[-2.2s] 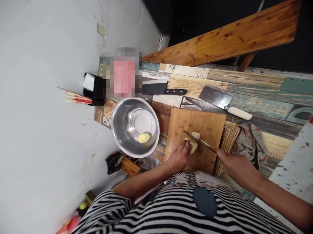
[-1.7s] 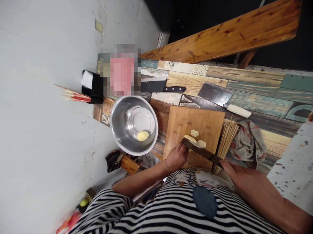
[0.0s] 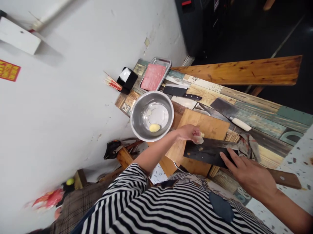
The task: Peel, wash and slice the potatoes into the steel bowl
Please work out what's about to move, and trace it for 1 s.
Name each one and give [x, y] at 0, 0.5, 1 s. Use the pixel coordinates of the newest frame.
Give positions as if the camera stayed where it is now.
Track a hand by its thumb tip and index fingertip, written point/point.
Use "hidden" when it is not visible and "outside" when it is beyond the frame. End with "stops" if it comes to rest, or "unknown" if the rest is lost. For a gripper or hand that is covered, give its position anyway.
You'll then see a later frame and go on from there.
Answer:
dark cleaver with wooden handle: [223, 155] [218, 157] [212, 150]
small potato slice: [199, 139] [168, 114] hidden
left hand: [199, 144]/[199, 138] [165, 116]/[163, 114] [192, 150]/[196, 143]
right hand: [238, 164]/[222, 154] [234, 169]/[223, 159] [231, 165]/[224, 156]

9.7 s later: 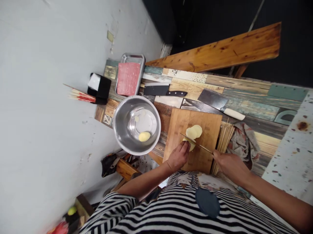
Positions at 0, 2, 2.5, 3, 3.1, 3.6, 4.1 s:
dark cleaver with wooden handle: [202, 147] hidden hidden [195, 144] [197, 146] [192, 176] [217, 165]
bunch of thin potato slices: [194, 132] [135, 122] [136, 126] [138, 126] stops
round potato slice: hidden hidden hidden [199, 139] [198, 139] [188, 155] [132, 125]
left hand: [187, 151]/[191, 144] [129, 125]/[127, 129] [127, 131]/[127, 131] [125, 129]/[130, 125] [135, 128]/[135, 122] [189, 166]/[190, 149] [139, 131]/[137, 122]

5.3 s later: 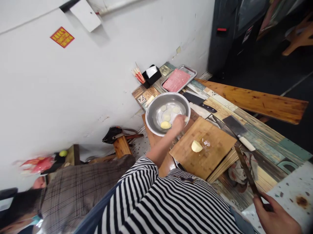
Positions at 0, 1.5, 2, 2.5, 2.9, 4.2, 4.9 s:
dark cleaver with wooden handle: [248, 174] [206, 156] [206, 156] [207, 156] [206, 156] [205, 150] [207, 157]
right hand: [255, 195]/[256, 191] [225, 172]/[214, 162] [225, 171]/[215, 162] [226, 170]/[215, 162] [224, 170]/[214, 165] [217, 162]/[212, 162] [225, 171]/[217, 173]

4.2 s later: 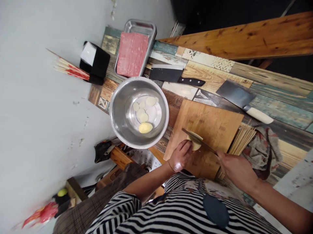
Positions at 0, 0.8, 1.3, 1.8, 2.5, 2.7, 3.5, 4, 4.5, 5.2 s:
dark cleaver with wooden handle: [205, 146] [211, 158] [208, 156] [210, 157] [213, 160] [213, 160] [208, 153] [209, 153] [213, 161] [209, 155]
right hand: [226, 159]/[220, 161] [242, 177]/[232, 182] [236, 173]/[226, 174] unknown

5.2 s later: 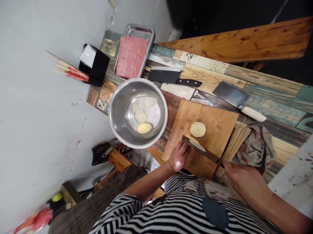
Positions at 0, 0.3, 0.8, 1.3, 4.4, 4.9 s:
dark cleaver with wooden handle: [207, 153] [205, 151] [211, 148] [243, 160] hidden hidden
stack of round potato slices: [198, 129] [198, 129] [198, 129] [198, 129] [145, 108] [133, 116]
left hand: [192, 153]/[194, 146] [191, 153]/[194, 146] [190, 153]/[192, 145] [182, 146]/[182, 141] [146, 112]/[144, 110] [154, 123]/[150, 118]
right hand: [232, 168]/[225, 172] [229, 166]/[223, 168] [232, 161]/[227, 160] [253, 168]/[245, 157] unknown

